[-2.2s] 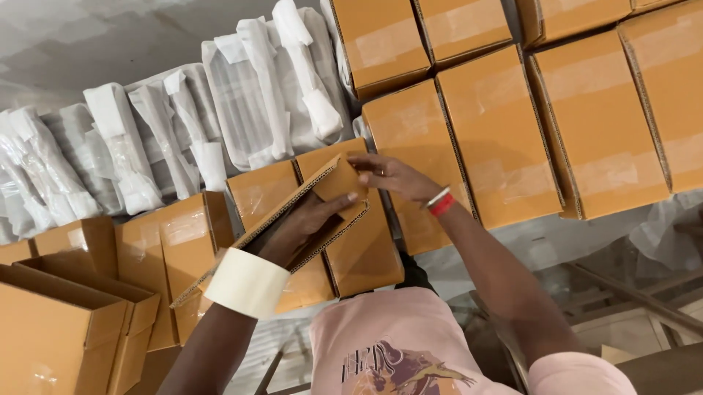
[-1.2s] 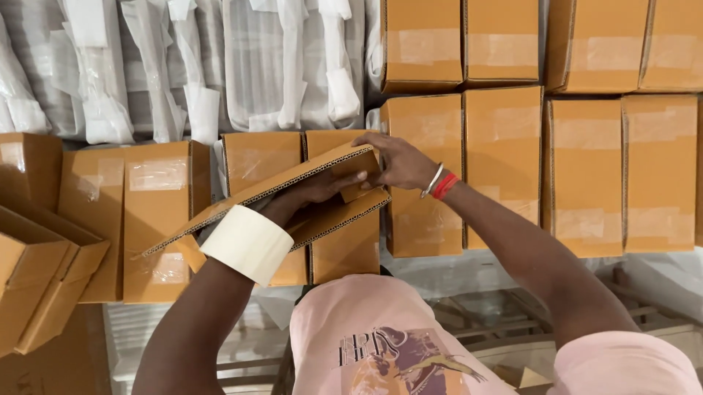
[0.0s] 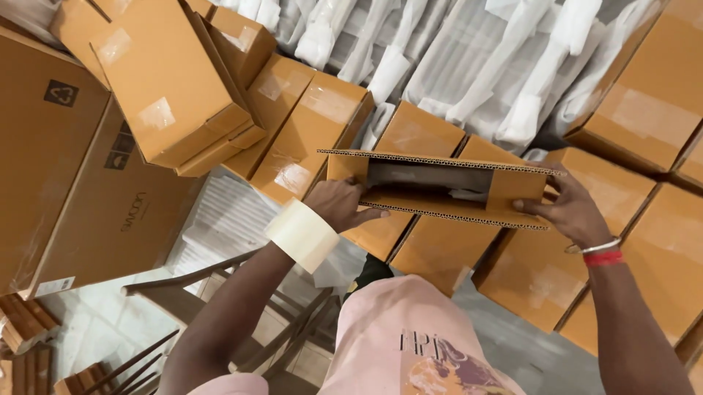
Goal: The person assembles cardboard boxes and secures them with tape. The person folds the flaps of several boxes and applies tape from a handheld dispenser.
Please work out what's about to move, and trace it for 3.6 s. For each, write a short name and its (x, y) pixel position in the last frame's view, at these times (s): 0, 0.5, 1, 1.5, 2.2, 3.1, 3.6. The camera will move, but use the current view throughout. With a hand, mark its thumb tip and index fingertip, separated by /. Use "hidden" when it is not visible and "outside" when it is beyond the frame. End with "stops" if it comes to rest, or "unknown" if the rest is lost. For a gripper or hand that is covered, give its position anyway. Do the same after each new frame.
narrow brown cardboard box: (437, 189) (434, 179) (441, 180) (448, 201) (448, 206) (470, 188) (432, 180)
roll of clear tape: (302, 235) (305, 205) (316, 228) (325, 244) (342, 245) (385, 235) (356, 226)
left hand: (384, 217)/(355, 200) (385, 194)/(369, 176) (385, 198)/(395, 189) (395, 222)/(398, 186) (402, 222)/(407, 191) (446, 225)/(439, 166) (436, 222)/(427, 155)
right hand: (514, 205)/(522, 170) (541, 214)/(539, 181) (458, 215)/(474, 189) (459, 229)/(473, 192) (462, 232)/(499, 185) (512, 210)/(524, 199) (549, 171)/(550, 138)

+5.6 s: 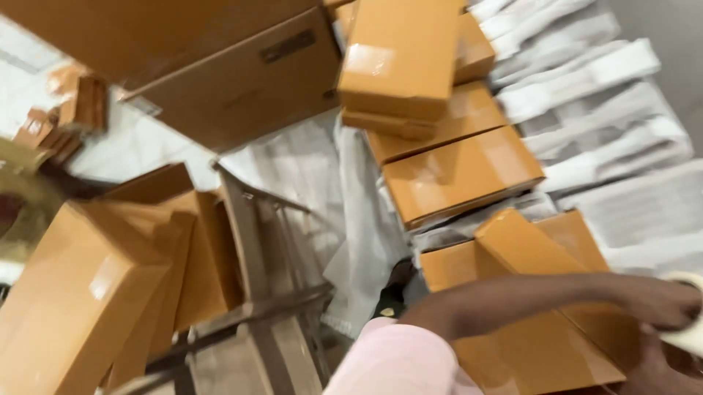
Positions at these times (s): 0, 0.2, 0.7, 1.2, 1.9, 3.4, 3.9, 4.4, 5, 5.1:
narrow brown cardboard box: (555, 274) (555, 274) (555, 274) (555, 274) (555, 274) (562, 234) (532, 213) (506, 195) (525, 189) (524, 187)
roll of clear tape: (683, 313) outside outside (697, 343) (655, 359) hidden hidden hidden (542, 253) (555, 253)
left hand: (689, 325)/(694, 333) (702, 299)/outside outside outside (694, 294)/(685, 274) (636, 305)/(633, 298) unknown

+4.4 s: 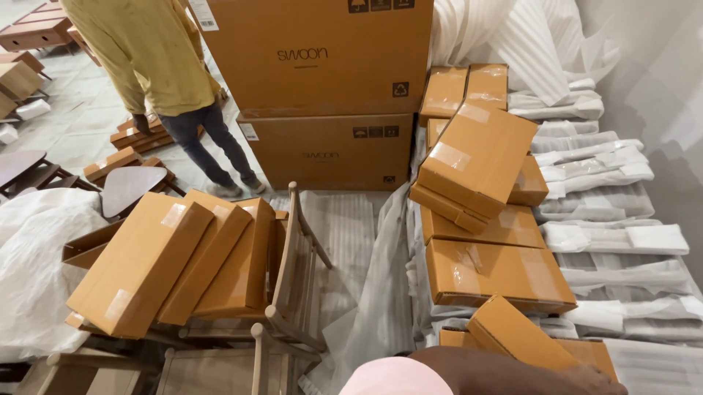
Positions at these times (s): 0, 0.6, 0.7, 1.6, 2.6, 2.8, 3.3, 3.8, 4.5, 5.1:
narrow brown cardboard box: (525, 346) (538, 340) (536, 338) (537, 338) (572, 360) (582, 361) (577, 380) (600, 356) (571, 350) (582, 364)
roll of clear tape: hidden outside outside outside outside outside outside (531, 357) (516, 313) (514, 338)
left hand: outside (567, 391)/(588, 345) (578, 392)/(605, 340) outside (657, 394)/(638, 372) (667, 394)/(639, 381) outside/(639, 386) (551, 320)/(547, 317) (533, 300)/(535, 296) (518, 303)/(523, 322)
right hand: (574, 373)/(585, 382) outside outside outside outside outside outside (520, 360)/(579, 348) (517, 311)/(542, 315) (520, 330)/(545, 348)

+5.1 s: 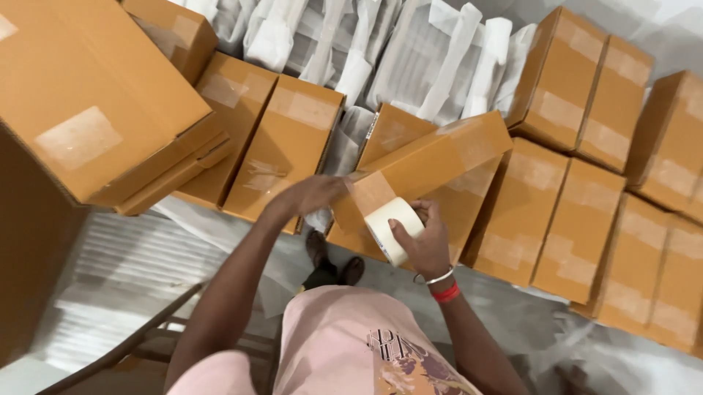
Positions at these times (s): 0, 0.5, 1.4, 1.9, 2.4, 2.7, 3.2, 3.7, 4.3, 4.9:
narrow brown cardboard box: (423, 170) (430, 166) (450, 178) (413, 163) (413, 163) (413, 163) (411, 153) (412, 152) (402, 195) (499, 209)
roll of clear tape: (395, 230) (391, 237) (381, 236) (381, 258) (376, 303) (394, 276) (365, 216) (313, 261) (365, 266) (431, 279)
left hand: (351, 189)/(357, 181) (359, 229)/(339, 190) (389, 247)/(384, 177) (391, 237)/(399, 233) (372, 220)/(371, 218) (374, 230)/(393, 214) (375, 171)/(360, 160) (369, 167)/(358, 161) (328, 192)/(319, 204) (435, 273)/(427, 266)
right hand: (392, 222)/(411, 204) (387, 244)/(386, 236) (374, 230)/(375, 230) (384, 242)/(396, 224) (372, 282)/(366, 279) (400, 264)/(393, 257) (391, 206)/(384, 200) (325, 240)/(319, 237) (384, 256)/(382, 251) (430, 287)/(453, 253)

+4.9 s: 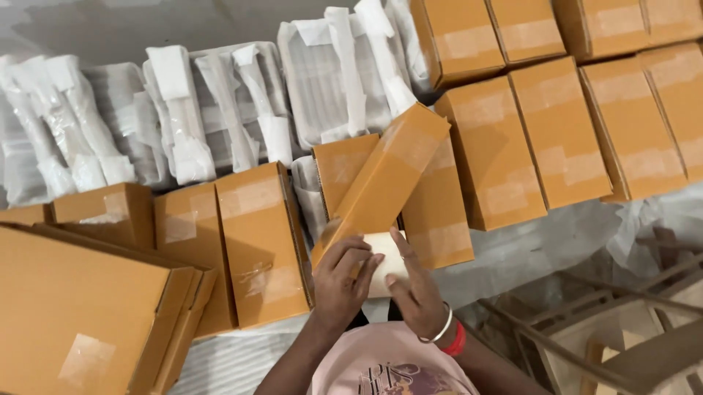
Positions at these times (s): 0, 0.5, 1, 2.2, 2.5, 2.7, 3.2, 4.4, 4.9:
narrow brown cardboard box: (382, 184) (382, 184) (374, 188) (310, 50) (325, 55) (302, 66) stops
roll of clear tape: (384, 263) (361, 258) (305, 359) (282, 169) (294, 163) (313, 170) outside (247, 336) (250, 337)
narrow brown cardboard box: (82, 318) (82, 318) (82, 318) (82, 318) (82, 318) (82, 318) (82, 318) (385, 193) (369, 206)
long white foam-wrapped part: (384, 55) (384, 55) (384, 55) (384, 55) (384, 55) (384, 55) (384, 55) (384, 55) (365, 28)
left hand: (383, 256)/(372, 255) (354, 248)/(351, 244) (359, 261)/(330, 235) (300, 111)/(282, 102) (323, 116)/(309, 120) (329, 111)/(314, 100) outside (292, 233)/(274, 224) unknown
right hand: (390, 270)/(395, 230) (367, 293)/(404, 209) (384, 249)/(387, 236) (478, 235)/(475, 225) (463, 234)/(458, 226) (450, 228)/(443, 218) (191, 264)/(186, 232) (477, 193)/(452, 188) (371, 65)/(385, 52)

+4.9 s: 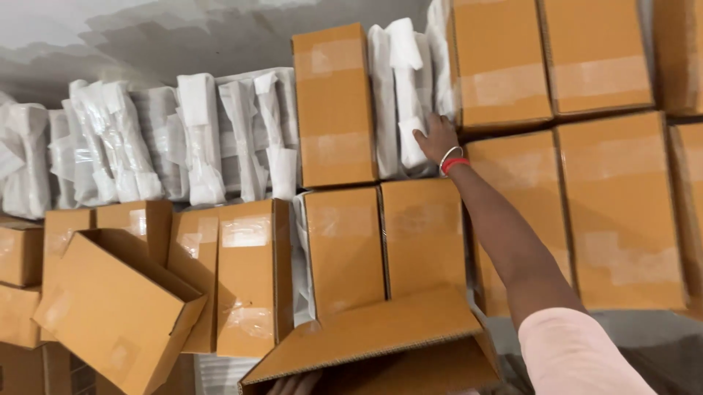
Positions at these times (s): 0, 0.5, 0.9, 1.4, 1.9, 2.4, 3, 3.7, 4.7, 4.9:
narrow brown cardboard box: (367, 335) (367, 332) (337, 306) (329, 324) (307, 338) (349, 309) (362, 308) (345, 314) (355, 316) (351, 318)
long white foam-wrapped part: (409, 93) (440, 81) (446, 270) (360, 355) (273, 346) hidden hidden hidden hidden hidden
long white foam-wrapped part: (382, 99) (382, 99) (382, 99) (382, 99) (382, 99) (382, 99) (425, 68) (499, 375) (367, 320) (366, 312)
right hand: (412, 130)/(429, 115) (437, 125)/(450, 108) (557, 276)/(520, 209) (424, 363)/(409, 298) (380, 341)/(387, 321) (395, 163)/(405, 154) (420, 92)/(422, 86) (635, 389)/(616, 329) (437, 346)/(436, 326) (438, 339)/(439, 324)

